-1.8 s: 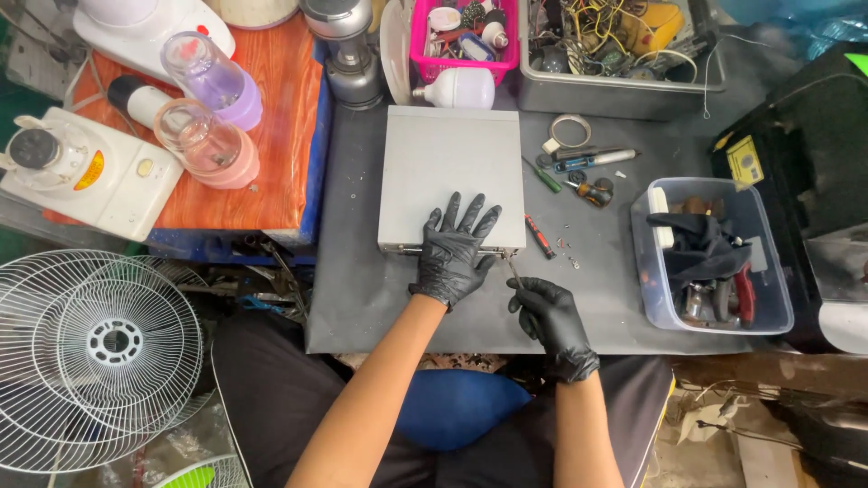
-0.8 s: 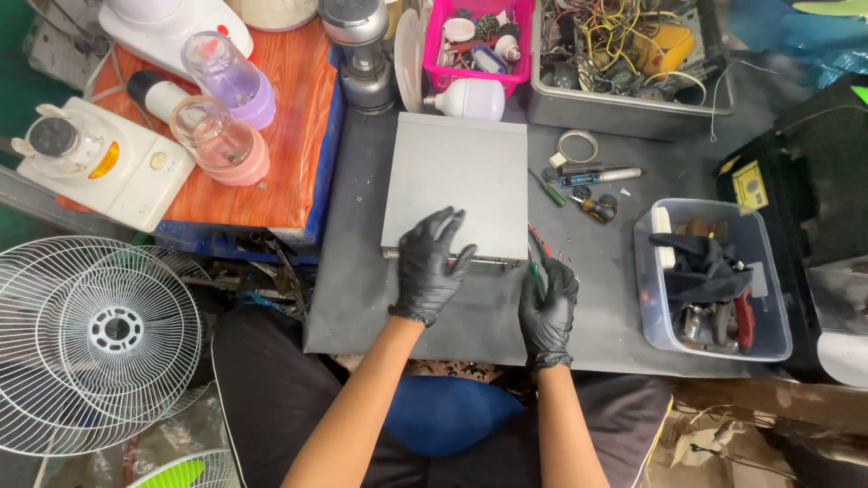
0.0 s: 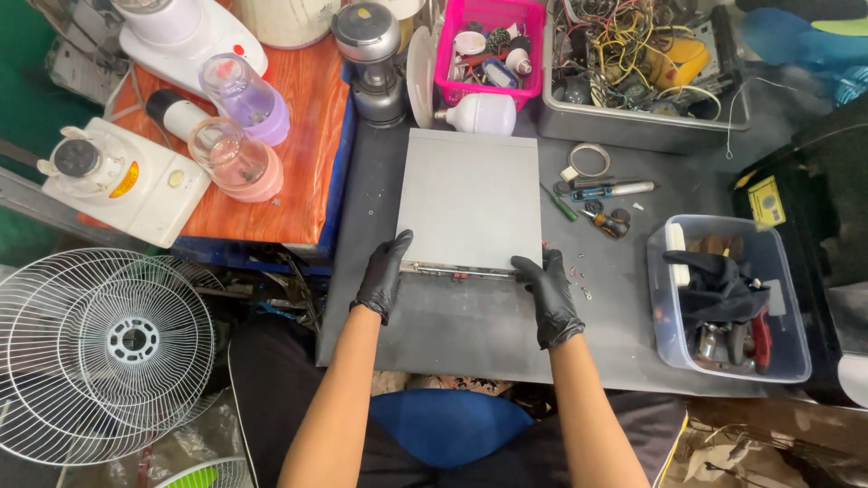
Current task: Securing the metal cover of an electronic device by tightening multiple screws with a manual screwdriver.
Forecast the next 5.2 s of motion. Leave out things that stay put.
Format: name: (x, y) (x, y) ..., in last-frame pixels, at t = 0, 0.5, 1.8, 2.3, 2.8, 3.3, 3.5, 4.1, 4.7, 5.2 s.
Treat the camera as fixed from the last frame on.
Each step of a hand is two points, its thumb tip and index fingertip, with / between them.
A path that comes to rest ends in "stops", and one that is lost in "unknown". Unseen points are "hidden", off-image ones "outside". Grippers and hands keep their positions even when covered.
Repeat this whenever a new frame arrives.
silver metal-cased electronic device: (471, 201) (456, 212) (449, 230) (476, 218) (461, 218) (454, 213) (455, 220) stops
left hand: (413, 229)/(402, 238) (374, 227)/(372, 237) (421, 277)/(398, 268) (420, 216)/(387, 222) (404, 246)/(381, 242) (393, 240)/(382, 240) (399, 247)/(386, 243) (409, 254)/(372, 247) (342, 252)/(357, 255) (485, 308)/(485, 242)
right hand: (507, 260)/(528, 255) (500, 267)/(512, 274) (508, 223)/(518, 217) (517, 241)/(523, 242) (494, 261)/(500, 270) (515, 283)/(522, 294) (494, 281)/(534, 244) (558, 288)/(557, 274) (560, 292)/(574, 275) (584, 302)/(595, 300)

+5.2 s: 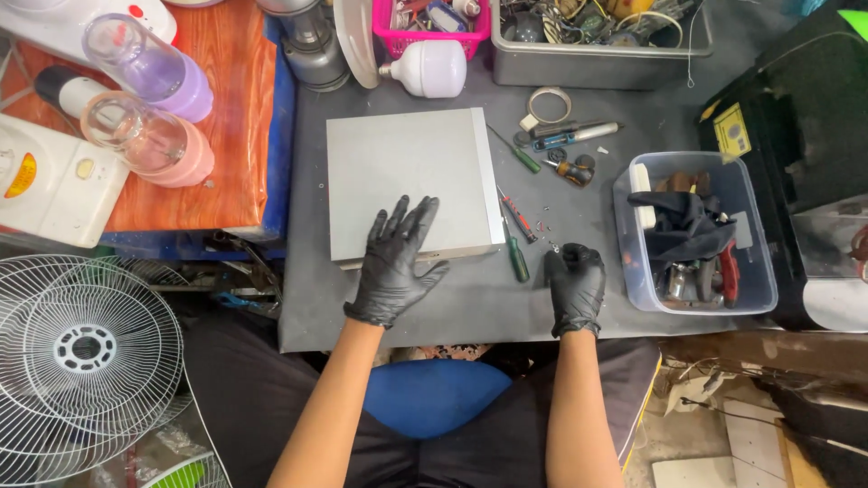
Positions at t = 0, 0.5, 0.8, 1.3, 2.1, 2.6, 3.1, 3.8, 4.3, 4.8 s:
small metal screw: (556, 249) (564, 246) (501, 272) (445, 289) (451, 277) hidden hidden hidden hidden hidden
left hand: (446, 272)/(437, 203) (442, 259)/(447, 209) (442, 277)/(443, 270) (443, 291)/(440, 289) (452, 274)/(445, 275) (445, 268)/(444, 260) (456, 264)/(460, 213) stops
right hand: (552, 254)/(564, 251) (564, 249)/(565, 245) (499, 263)/(504, 263) (452, 292)/(449, 288) (449, 279)/(454, 281) (466, 264)/(470, 260) (464, 260)/(468, 259) (483, 265)/(484, 261) (461, 262)/(467, 262) (517, 253)/(520, 248)

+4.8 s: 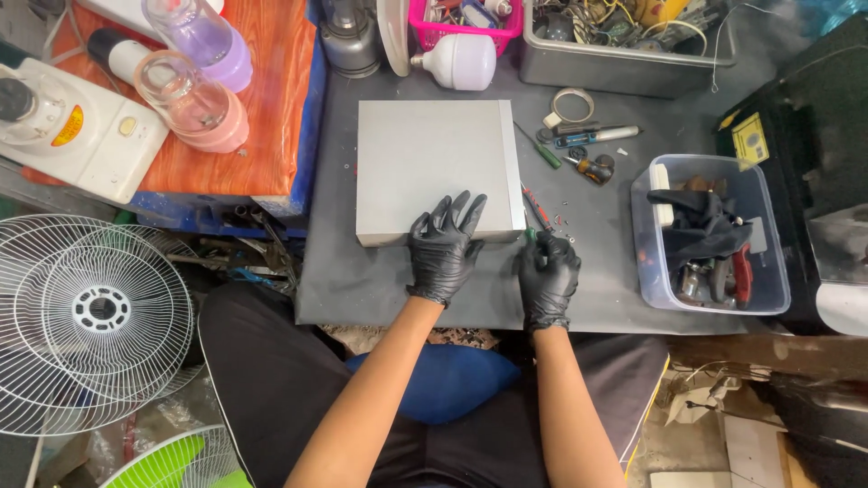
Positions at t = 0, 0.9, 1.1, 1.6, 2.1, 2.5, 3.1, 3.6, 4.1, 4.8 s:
green-handled screwdriver: (532, 240) (536, 246) (535, 237) (533, 231) (545, 239) (545, 273) (507, 282) (506, 283) (504, 282) (487, 284)
right hand: (534, 241)/(538, 237) (532, 245)/(536, 245) (541, 235)/(549, 230) (537, 222)/(549, 221) (541, 245)/(548, 240) (541, 274)/(537, 271) (500, 286)/(508, 282) (499, 284)/(506, 279) (498, 285)/(502, 282) (486, 286)/(482, 281)

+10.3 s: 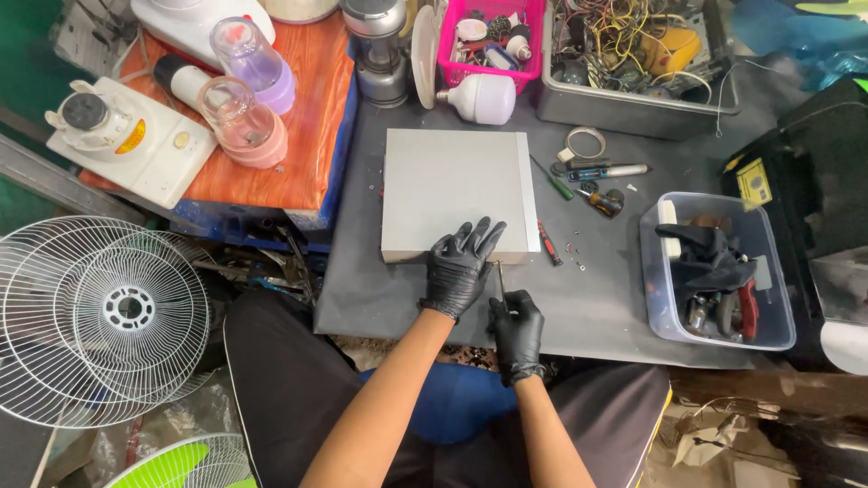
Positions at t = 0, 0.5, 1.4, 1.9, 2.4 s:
green-handled screwdriver: (505, 298) (507, 297) (506, 299) (532, 304) (521, 305)
right hand: (491, 301)/(498, 300) (506, 294)/(506, 295) (507, 294)/(499, 296) (529, 302)/(527, 293) (518, 312)/(519, 302)

